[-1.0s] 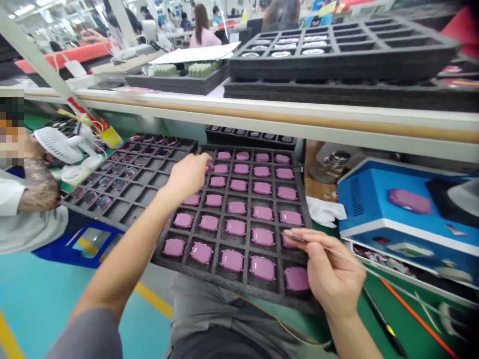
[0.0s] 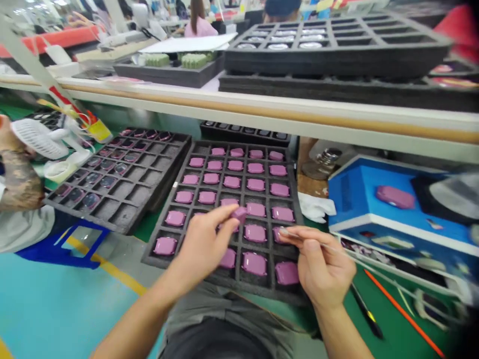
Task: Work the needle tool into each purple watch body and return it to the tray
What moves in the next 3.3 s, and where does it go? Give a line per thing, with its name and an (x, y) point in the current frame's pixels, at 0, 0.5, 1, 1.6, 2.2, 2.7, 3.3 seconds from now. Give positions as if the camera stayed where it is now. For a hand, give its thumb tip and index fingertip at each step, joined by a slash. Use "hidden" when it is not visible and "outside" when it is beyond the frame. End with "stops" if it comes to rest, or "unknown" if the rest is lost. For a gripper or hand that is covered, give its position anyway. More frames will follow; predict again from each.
purple watch body: (239, 213) (275, 225) stops
needle tool with thin tube: (303, 238) (306, 234) (302, 232) (301, 232) (306, 233) (310, 230) (310, 230)
left hand: (232, 210)/(239, 199) (277, 230)/(275, 215) (276, 230)/(274, 215) stops
right hand: (304, 238)/(296, 236) (303, 233)/(294, 231) (301, 233)/(292, 231) (301, 233)/(293, 231) (303, 231)/(294, 229) (305, 229)/(296, 226) (306, 228)/(294, 226)

